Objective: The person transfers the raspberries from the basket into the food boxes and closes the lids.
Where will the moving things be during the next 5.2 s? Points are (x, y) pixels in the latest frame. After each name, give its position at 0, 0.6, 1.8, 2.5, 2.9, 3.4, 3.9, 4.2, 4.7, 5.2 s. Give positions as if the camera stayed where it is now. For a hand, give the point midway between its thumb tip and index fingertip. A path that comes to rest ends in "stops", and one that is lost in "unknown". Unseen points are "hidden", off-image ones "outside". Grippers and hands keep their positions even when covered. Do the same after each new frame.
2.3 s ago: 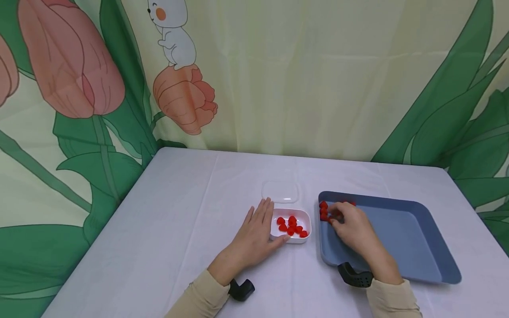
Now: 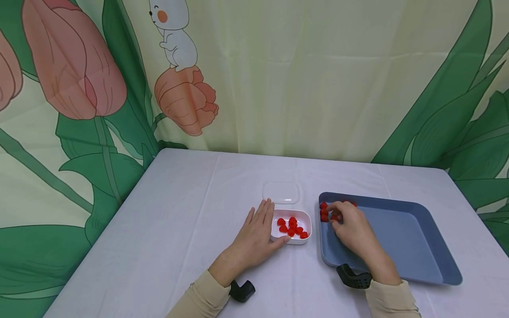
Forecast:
red raspberry: (334, 216) (333, 213) (310, 215) (304, 218) (302, 220) stops
right hand: (333, 218) (332, 213) (307, 219) (300, 221) (300, 223) (301, 222) (310, 214) (321, 210) (330, 210) (334, 210)

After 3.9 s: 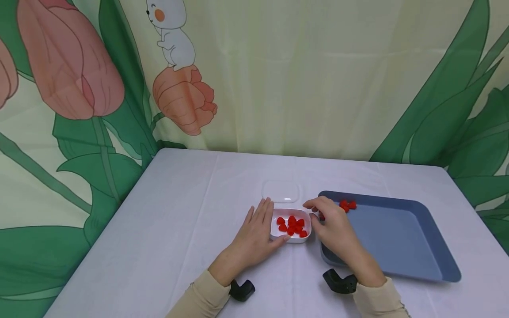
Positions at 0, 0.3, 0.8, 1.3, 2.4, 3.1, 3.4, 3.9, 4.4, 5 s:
red raspberry: (346, 209) hidden hidden hidden hidden (341, 212) (340, 213) (341, 213) (341, 210) (335, 207)
right hand: (309, 214) (320, 209) (329, 209) (333, 210) (339, 210) (339, 213) (341, 214) (341, 214) (341, 210) (334, 205)

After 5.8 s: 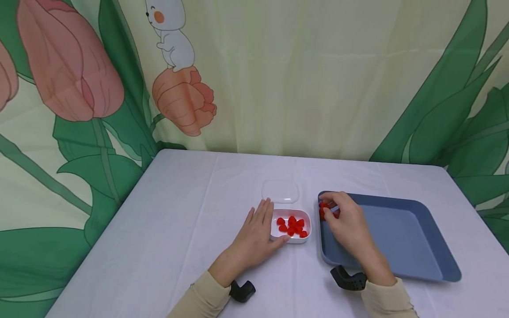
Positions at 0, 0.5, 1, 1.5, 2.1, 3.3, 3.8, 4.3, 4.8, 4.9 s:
red raspberry: (324, 204) (313, 209) (300, 215) (290, 222) (287, 228) (279, 234) stops
right hand: (325, 206) (310, 212) (298, 217) (288, 222) (285, 227) (299, 217) (312, 211) (326, 208) (332, 209) (332, 209)

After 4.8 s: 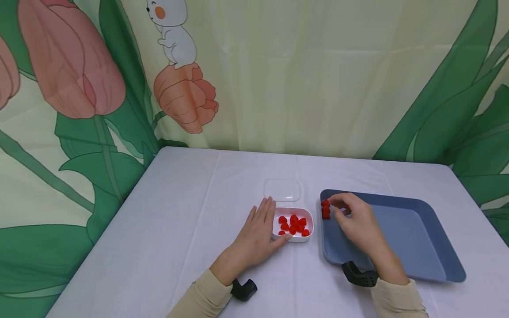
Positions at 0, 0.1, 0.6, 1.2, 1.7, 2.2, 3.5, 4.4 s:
red raspberry: (326, 216) (326, 216) (326, 216) (326, 216) (326, 215) (326, 215) (325, 208) (315, 207)
right hand: (335, 207) (335, 208) (330, 214) (328, 216) (328, 216) (328, 215) (331, 208) (317, 208)

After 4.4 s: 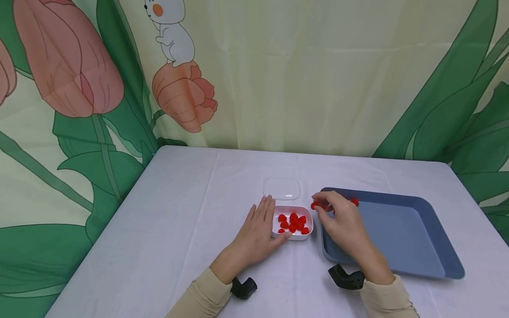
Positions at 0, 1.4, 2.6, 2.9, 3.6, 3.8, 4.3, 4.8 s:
red raspberry: (314, 206) (292, 218) hidden hidden hidden hidden hidden hidden
right hand: (316, 206) (289, 219) (318, 206) (323, 205) (323, 208) (325, 209) stops

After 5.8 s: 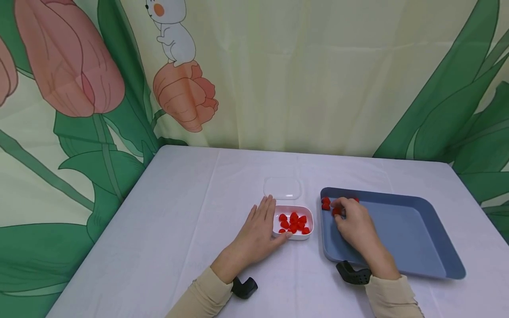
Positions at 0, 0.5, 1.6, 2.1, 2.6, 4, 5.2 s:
red raspberry: (336, 212) (334, 215) (332, 216) (331, 214) (327, 209) (321, 208) (316, 210)
right hand: (338, 212) (337, 212) (335, 213) (334, 211) (333, 207) (325, 208) (318, 209)

